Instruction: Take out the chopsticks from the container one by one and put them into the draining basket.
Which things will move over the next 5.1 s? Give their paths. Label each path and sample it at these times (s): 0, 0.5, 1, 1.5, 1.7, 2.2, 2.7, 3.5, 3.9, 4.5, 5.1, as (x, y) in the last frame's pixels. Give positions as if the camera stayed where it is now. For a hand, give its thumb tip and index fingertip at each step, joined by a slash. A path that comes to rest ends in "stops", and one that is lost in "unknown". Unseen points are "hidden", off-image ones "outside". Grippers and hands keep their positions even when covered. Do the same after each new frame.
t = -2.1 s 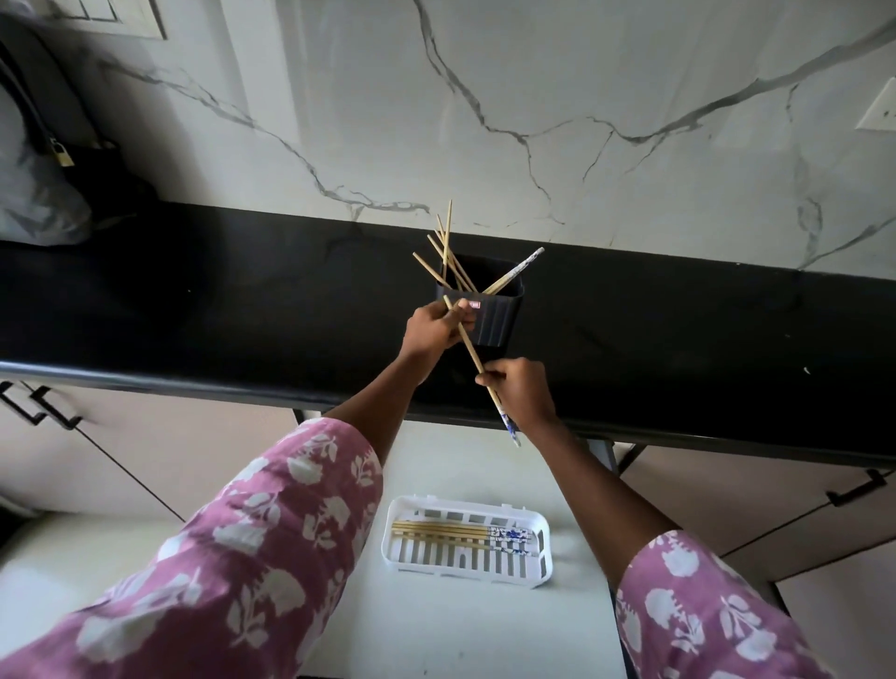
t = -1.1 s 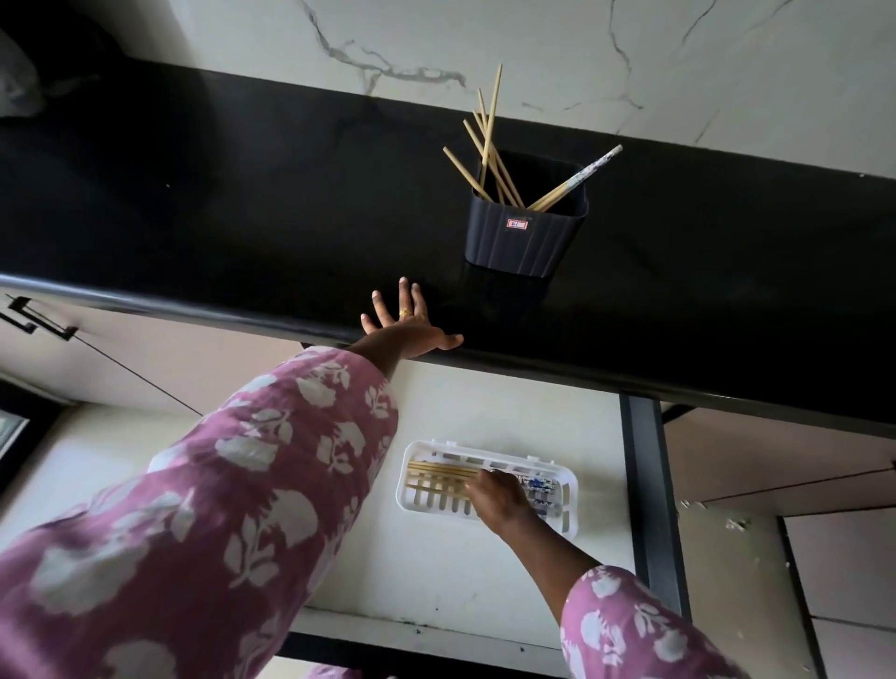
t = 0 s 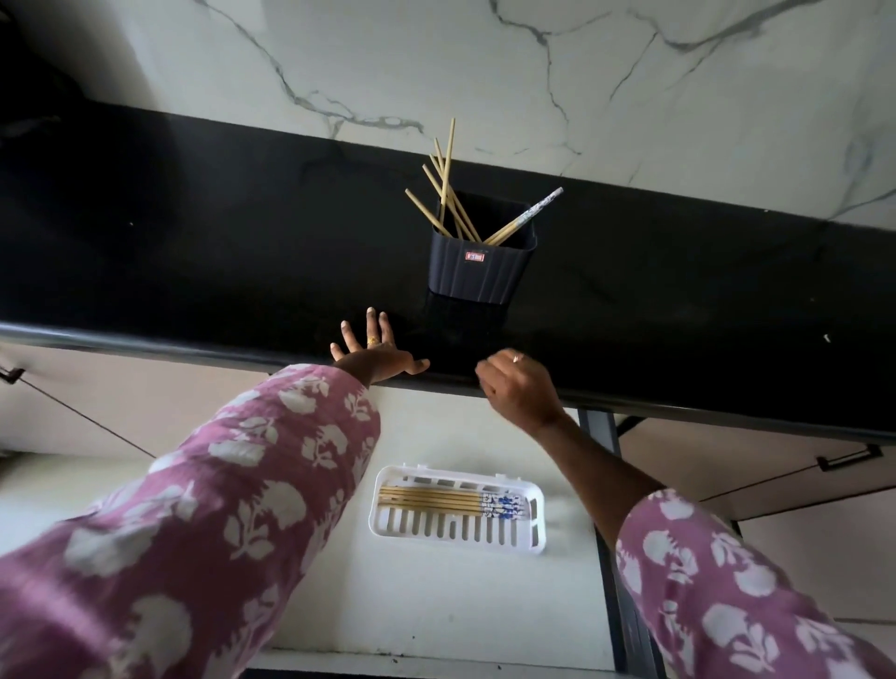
wooden chopstick with blue-white end: (521, 220) (521, 220) (515, 223) (553, 210) (586, 199) (537, 249) (519, 283) (491, 374) (448, 488) (449, 510) (452, 537)
left hand: (429, 362)/(384, 319) (431, 363)/(385, 320) (429, 364)/(384, 317) (430, 362)/(384, 316) (427, 357)/(381, 315) (480, 235)/(474, 235) (489, 227)/(502, 231) (433, 283)/(433, 292) (435, 348)/(392, 311) (438, 358)/(394, 311) (438, 358)/(394, 312)
right hand: (491, 366)/(493, 385) (543, 214)/(548, 225) (536, 201)/(552, 203) (591, 175)/(592, 184) (645, 169)/(636, 178) (611, 276)/(614, 283) (552, 331)/(551, 346) (485, 381)/(488, 372) (462, 495)/(455, 496) (451, 509)/(447, 517) (469, 468)/(460, 473)

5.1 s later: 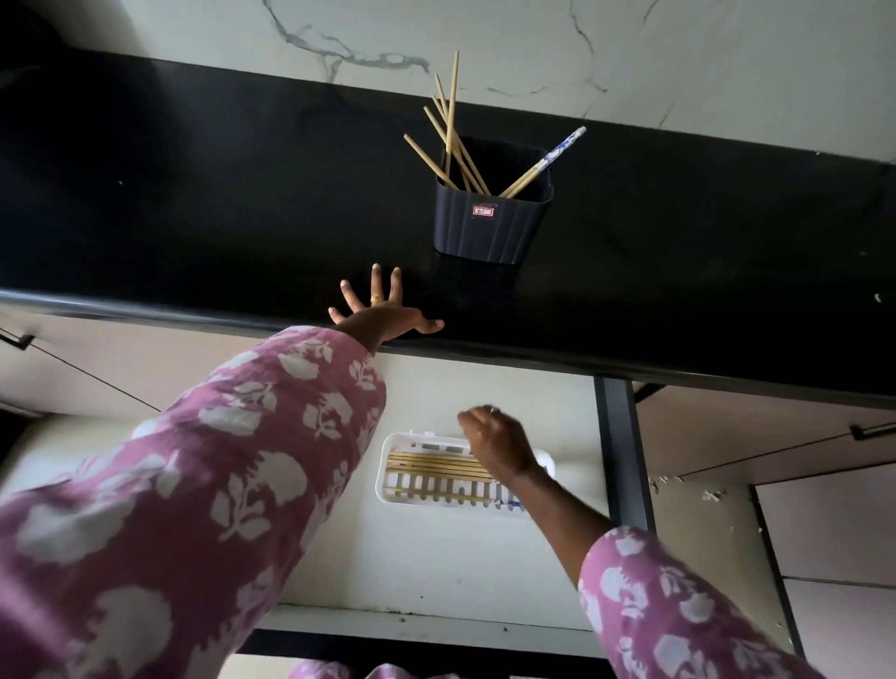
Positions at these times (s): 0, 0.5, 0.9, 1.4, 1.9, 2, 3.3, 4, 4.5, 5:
wooden chopstick with blue-white end: (540, 165) (540, 165) (540, 165) (539, 170) (587, 145) (589, 154) (501, 282) (452, 463) (454, 487) (455, 495)
left hand: (444, 323)/(398, 275) (445, 324)/(398, 275) (445, 324)/(398, 275) (443, 325)/(398, 273) (442, 325)/(396, 273) (441, 324)/(391, 274) (502, 248)/(500, 258) (428, 319)/(382, 277) stops
right hand: (477, 438)/(467, 443) (541, 231)/(535, 237) (569, 140)/(578, 153) (552, 145)/(563, 159) (650, 101)/(637, 117) (666, 120)/(651, 134) (507, 304)/(507, 292) (467, 467)/(473, 468) (469, 481)/(472, 494) (463, 447)/(461, 453)

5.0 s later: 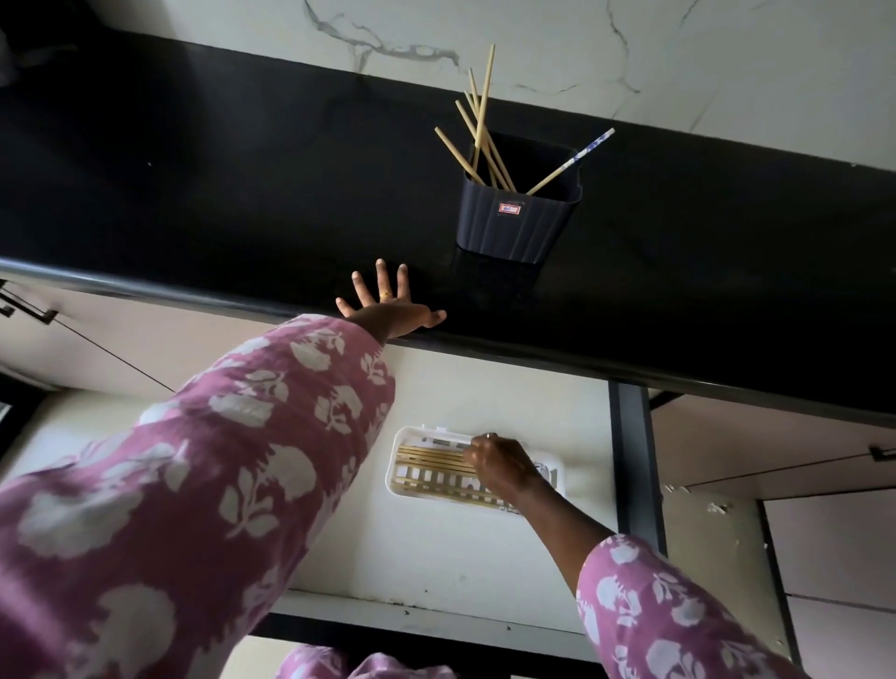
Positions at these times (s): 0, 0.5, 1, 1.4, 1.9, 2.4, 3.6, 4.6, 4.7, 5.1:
wooden chopstick with blue-white end: (463, 161) (463, 161) (463, 161) (463, 161) (465, 172) (470, 177) (480, 357) (470, 475) (470, 476) hidden
right hand: (475, 445)/(472, 450) (501, 278)/(491, 287) (485, 158)/(479, 156) (484, 159)/(479, 162) (481, 171)/(473, 171) (470, 187)/(470, 180) (475, 341)/(470, 337) (440, 456)/(440, 468) (438, 456)/(439, 475) (456, 449)/(450, 450)

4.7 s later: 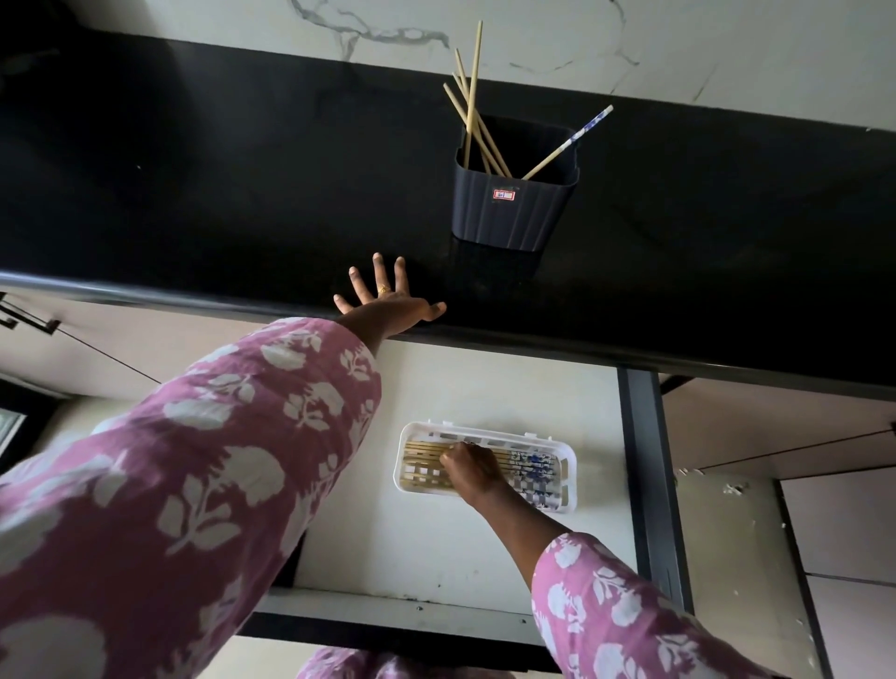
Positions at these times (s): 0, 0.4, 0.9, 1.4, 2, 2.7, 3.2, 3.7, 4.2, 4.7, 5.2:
wooden chopstick with blue-white end: (470, 101) (470, 101) (470, 101) (470, 101) (470, 104) (608, 15) (494, 289) (476, 462) (476, 468) (475, 468) hidden
right hand: (446, 451)/(447, 469) (464, 443)/(458, 444) (507, 276)/(505, 277) (490, 141)/(493, 146) (463, 118)/(471, 119) (607, 13)/(601, 21) (490, 289)/(492, 284) (474, 465)/(473, 464) (462, 468)/(467, 478) (456, 461)/(456, 469) (487, 450)/(482, 445)

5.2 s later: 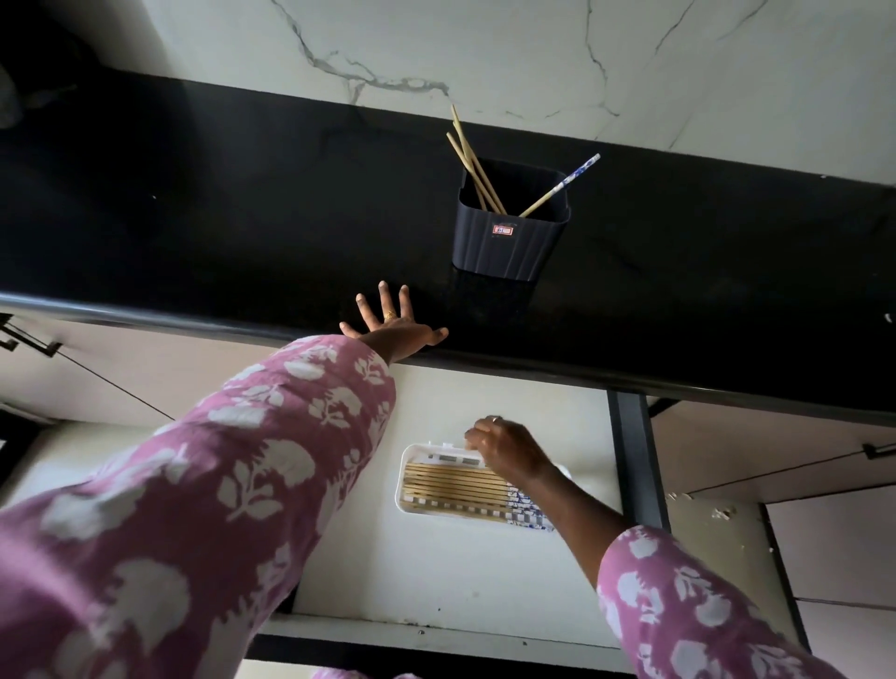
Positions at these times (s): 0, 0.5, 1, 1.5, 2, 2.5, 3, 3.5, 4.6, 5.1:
wooden chopstick with blue-white end: (475, 176) (475, 176) (475, 176) (481, 172) (566, 109) (589, 171) (485, 387) (473, 490) hidden hidden
right hand: (486, 471)/(481, 465) (498, 237)/(502, 247) (489, 182)/(497, 180) (484, 181)/(489, 182) (558, 99)/(562, 100) (584, 161)/(590, 157) (473, 383)/(478, 373) (473, 490)/(472, 496) (500, 364)/(495, 370) (586, 184)/(592, 182)

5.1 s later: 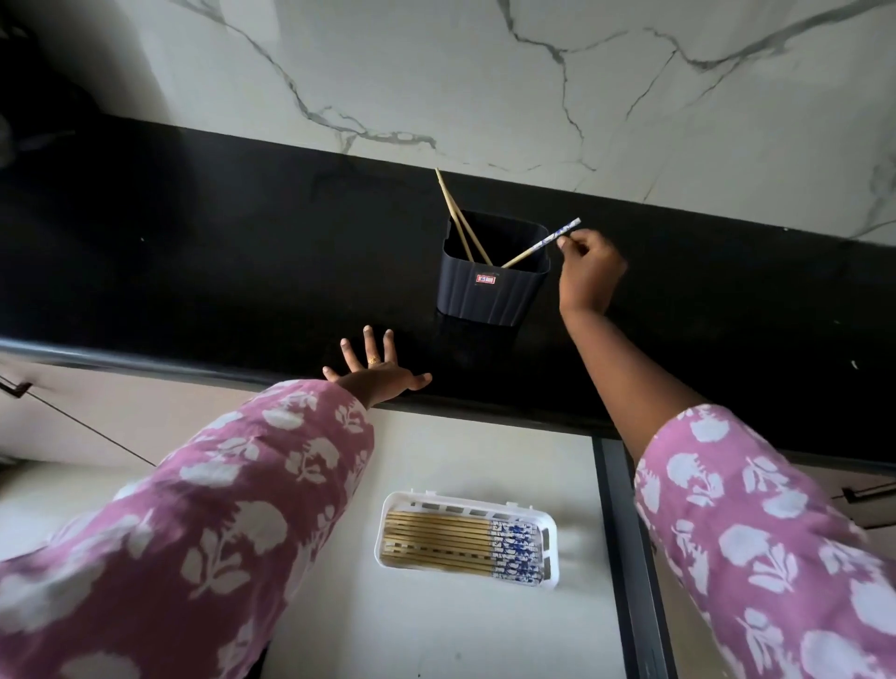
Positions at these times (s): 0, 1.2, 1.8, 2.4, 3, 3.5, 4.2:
wooden chopstick with blue-white end: (539, 245) (531, 240) (585, 214) (566, 267) (580, 336) (521, 394) (463, 535)
left hand: (432, 372)/(390, 342) (431, 375)/(389, 333) (430, 364)/(385, 334) (506, 221)/(513, 205) (548, 253)/(568, 247) (461, 305)/(454, 319) (436, 382)/(398, 336)
right hand: (565, 240)/(570, 237) (549, 216)/(564, 225) (657, 173)/(649, 179) (638, 308)/(636, 316) (569, 316)/(568, 308) (502, 384)/(508, 369) (468, 531)/(469, 542)

